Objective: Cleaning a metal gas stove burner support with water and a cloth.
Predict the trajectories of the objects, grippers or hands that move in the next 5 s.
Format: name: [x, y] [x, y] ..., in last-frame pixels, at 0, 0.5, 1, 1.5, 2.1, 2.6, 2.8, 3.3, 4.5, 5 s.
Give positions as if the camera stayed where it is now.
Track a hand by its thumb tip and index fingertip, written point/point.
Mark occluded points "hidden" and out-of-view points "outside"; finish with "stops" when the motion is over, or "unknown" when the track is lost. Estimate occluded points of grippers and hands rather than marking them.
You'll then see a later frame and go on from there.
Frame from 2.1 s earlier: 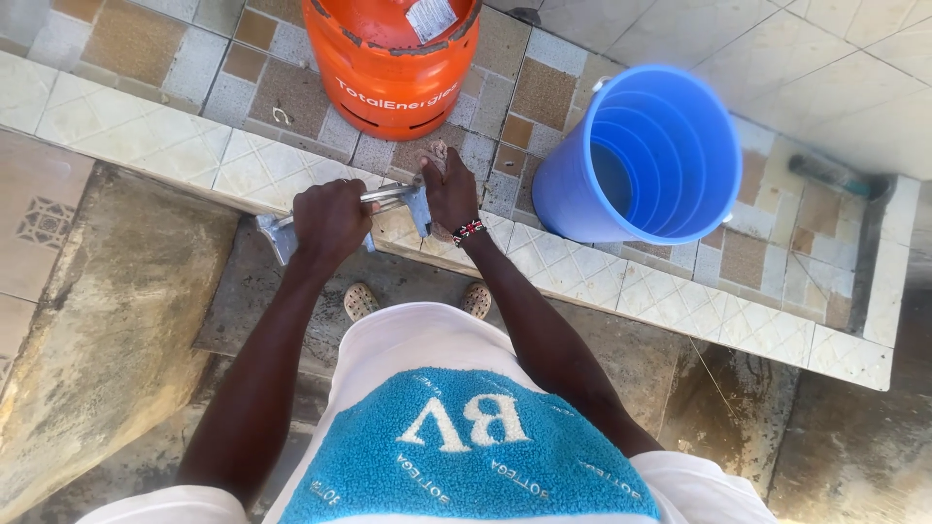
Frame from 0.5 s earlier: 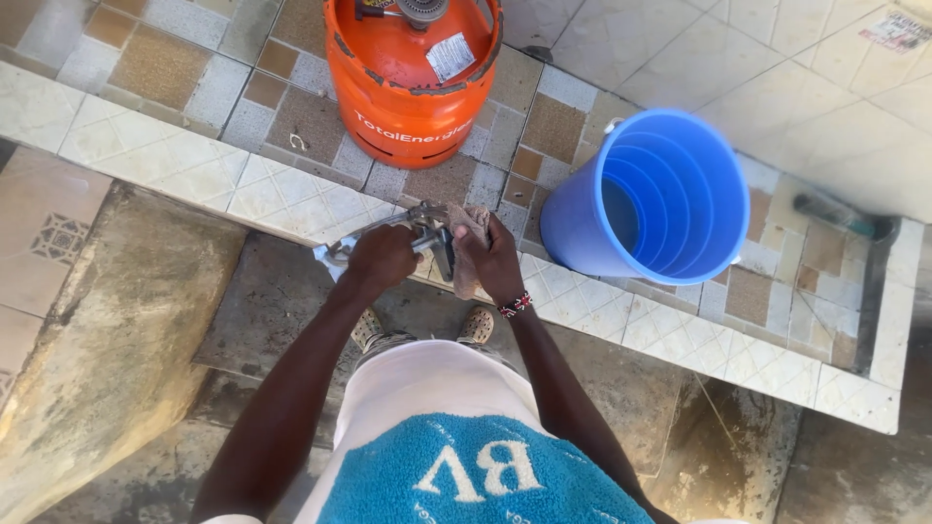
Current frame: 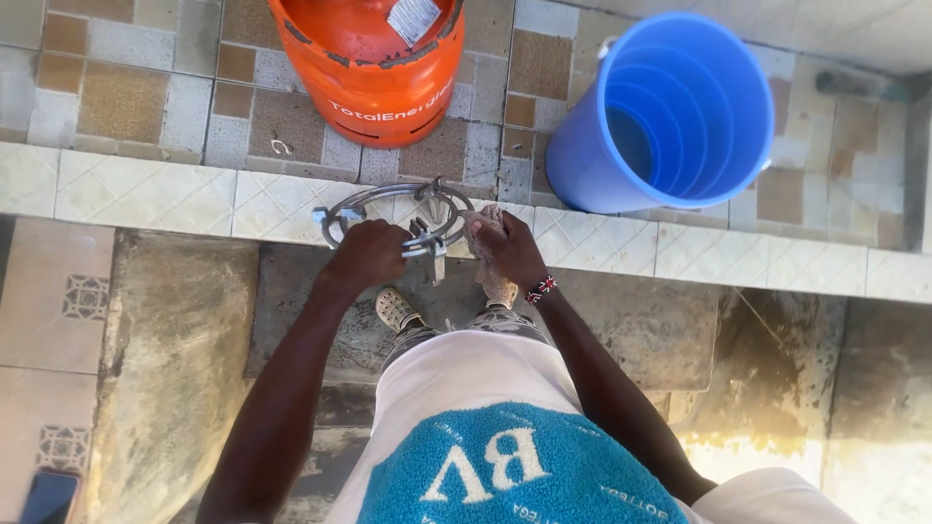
round metal burner support: [396, 223] [400, 214] [401, 217] [417, 200] [415, 196] [415, 189] [414, 194] [411, 202] stops
brownish-pink cleaning cloth: [485, 237] [483, 241] [495, 231] [511, 251] [474, 214] [477, 214] [439, 214] [447, 221] [433, 217] [444, 232]
left hand: [398, 260]/[399, 252] [425, 254]/[400, 268] [449, 267]/[424, 263] [471, 252]/[442, 242] [352, 226]/[381, 229] [350, 221]/[392, 222] [350, 226]/[393, 228] [345, 231]/[388, 236] [337, 230]/[381, 236] [339, 226]/[382, 237]
right hand: [475, 225]/[476, 230] [470, 223]/[472, 225] [488, 208]/[488, 212] [500, 232]/[508, 232] [468, 224]/[480, 201] [477, 219]/[487, 199] [442, 226]/[445, 204] [439, 215]/[452, 202] [430, 232]/[433, 217] [434, 226]/[442, 224]

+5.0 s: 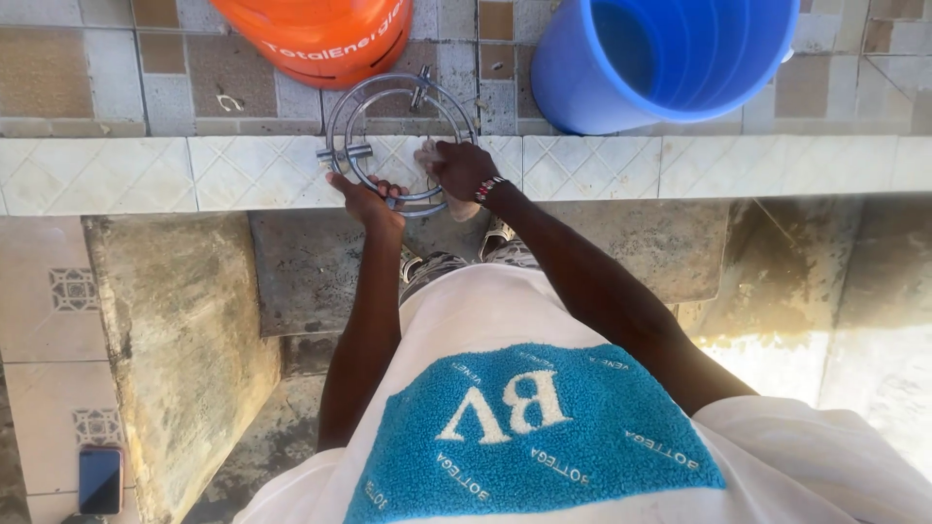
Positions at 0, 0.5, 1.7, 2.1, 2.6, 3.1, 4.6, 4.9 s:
brownish-pink cleaning cloth: [437, 169] [434, 175] [490, 158] [468, 186] [448, 200] [459, 207] [458, 168] [472, 177]
left hand: [324, 180]/[371, 186] [322, 172]/[368, 180] [318, 159]/[365, 170] [317, 163]/[362, 168] [316, 161]/[365, 172] [318, 159]/[366, 172] [324, 166]/[372, 174] [333, 168]/[370, 179]
right hand: [424, 165]/[434, 160] [426, 176]/[426, 161] [480, 122]/[480, 132] [458, 189]/[465, 170] [442, 200]/[446, 181] [450, 208]/[461, 180] [435, 159]/[439, 152] [453, 155]/[467, 144]

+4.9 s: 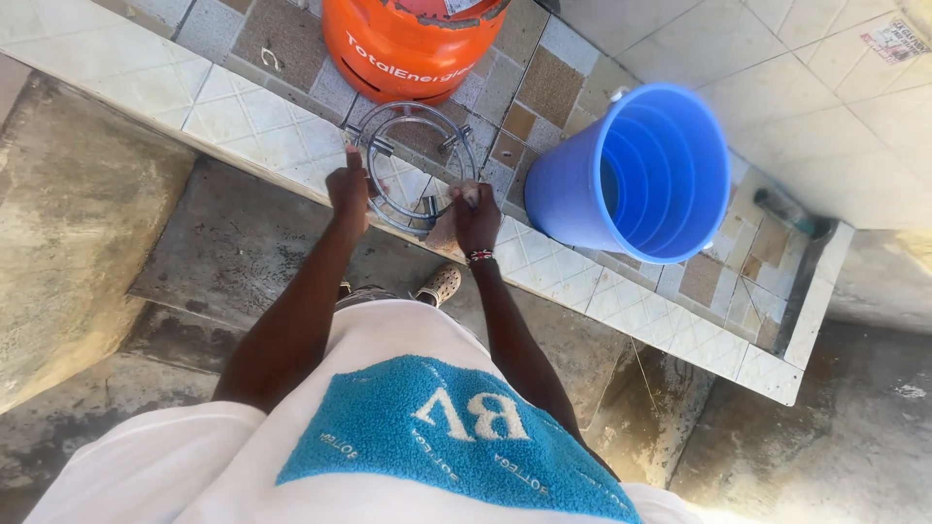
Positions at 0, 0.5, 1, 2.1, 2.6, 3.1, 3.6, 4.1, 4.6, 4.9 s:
round metal burner support: [415, 167] [392, 161] stops
brownish-pink cleaning cloth: [451, 221] [467, 160] [435, 184] [640, 169] [618, 201] [545, 173] hidden hidden hidden hidden
left hand: [343, 147]/[368, 175] [466, 192]/[439, 170] [417, 144]/[425, 146] [732, 160]/[737, 134] [629, 190]/[592, 162] [601, 223]/[589, 223] [590, 218]/[577, 222] [590, 210]/[574, 213] [596, 214]/[585, 220] [610, 212]/[596, 221]
right hand: [454, 191]/[468, 189] [488, 165]/[475, 151] [464, 195]/[466, 183] [653, 258]/[628, 225] [653, 226]/[666, 198] [530, 191]/[533, 161] [527, 193]/[529, 191] [547, 193]/[550, 194] [518, 186]/[522, 172] [533, 192]/[535, 170]

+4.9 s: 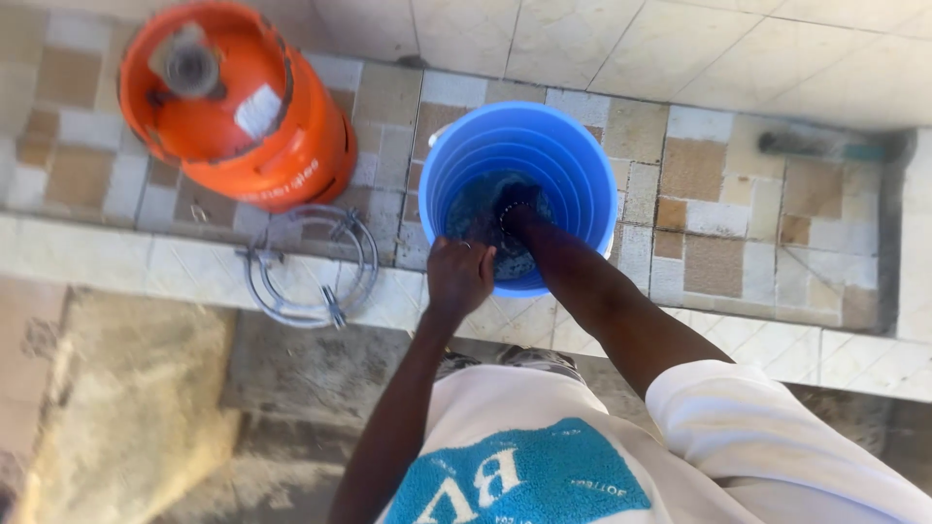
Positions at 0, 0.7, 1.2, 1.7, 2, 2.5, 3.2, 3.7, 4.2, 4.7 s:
brownish-pink cleaning cloth: hidden [502, 196] [501, 207] [505, 222] [499, 205] [494, 222] [512, 254] [523, 271] [494, 222] [512, 208]
left hand: [493, 250]/[482, 264] [494, 169]/[498, 179] [508, 173]/[523, 176] [506, 193]/[519, 196] [494, 171]/[502, 174] [491, 170]/[505, 193] [492, 174]/[495, 178] [501, 185]/[514, 192] [517, 183]/[524, 191] [521, 181]/[526, 184]
right hand: [507, 228]/[504, 206] [509, 174]/[507, 186] [463, 245]/[474, 244] [533, 192]/[537, 198] [479, 230]/[507, 217] [482, 222]/[487, 213] [530, 219]/[540, 210] [499, 247]/[499, 222] [483, 247]/[483, 237] [503, 219]/[507, 220]

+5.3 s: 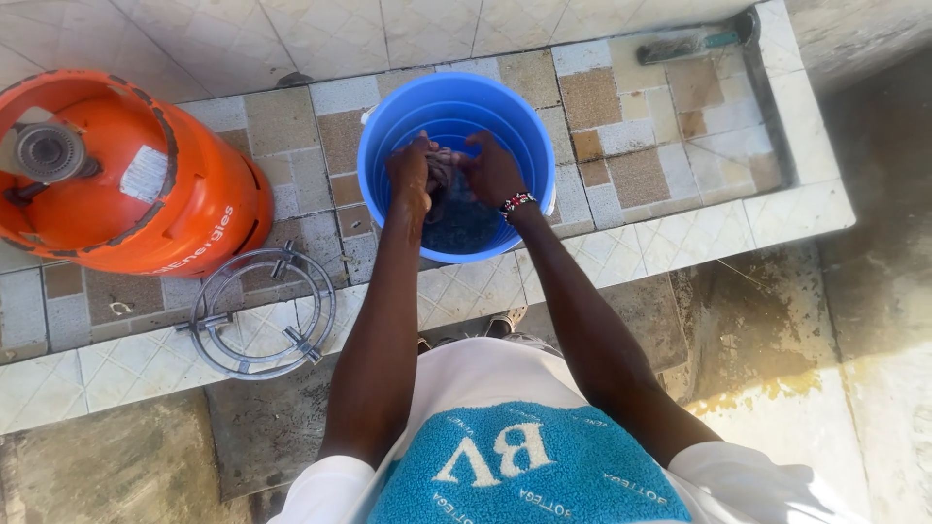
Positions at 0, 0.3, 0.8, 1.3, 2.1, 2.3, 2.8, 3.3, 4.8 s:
brownish-pink cleaning cloth: [441, 166] [449, 178] [449, 186] [449, 196] [460, 188] [437, 171] [443, 174] [459, 203] [449, 166]
left hand: [423, 132]/[433, 143] [430, 130]/[441, 154] [440, 141]/[457, 161] [438, 161]/[450, 165] [449, 163]/[459, 176] [430, 143]/[462, 158] [433, 154]/[447, 166] [449, 166]/[467, 166] [485, 155]/[468, 146]
right hand: [455, 160]/[472, 142] [456, 162]/[466, 162] [445, 198]/[451, 194] [436, 223]/[461, 233] [466, 155]/[472, 134] [441, 182]/[445, 160] [406, 222]/[407, 205] [458, 134]/[467, 154] [441, 189]/[441, 184]

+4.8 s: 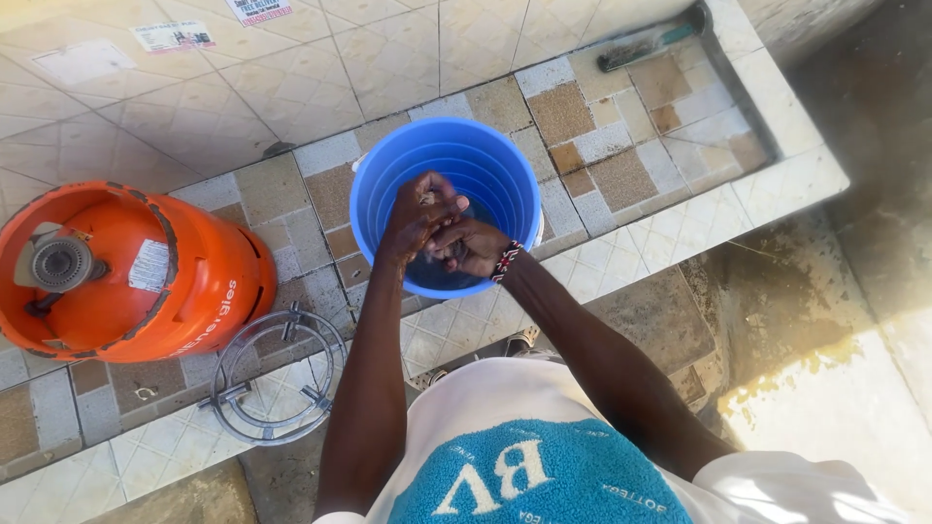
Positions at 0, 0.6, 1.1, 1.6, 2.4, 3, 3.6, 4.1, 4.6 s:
brownish-pink cleaning cloth: [435, 218] [439, 216] hidden hidden [430, 217] hidden hidden [447, 205] [426, 192]
left hand: [465, 203]/[449, 198] [441, 173]/[442, 187] [401, 178]/[406, 195] [391, 183]/[393, 199] [466, 175]/[469, 179] [415, 163]/[426, 170] [404, 153]/[418, 170] [449, 176]/[437, 167] [401, 200]/[398, 196]
right hand: [433, 240]/[432, 235] [421, 240]/[421, 228] [407, 244]/[417, 212] [407, 244]/[416, 215] [429, 235]/[426, 216] [413, 228]/[420, 221] [426, 220]/[431, 181] [446, 231]/[448, 190] [448, 189]/[439, 195]

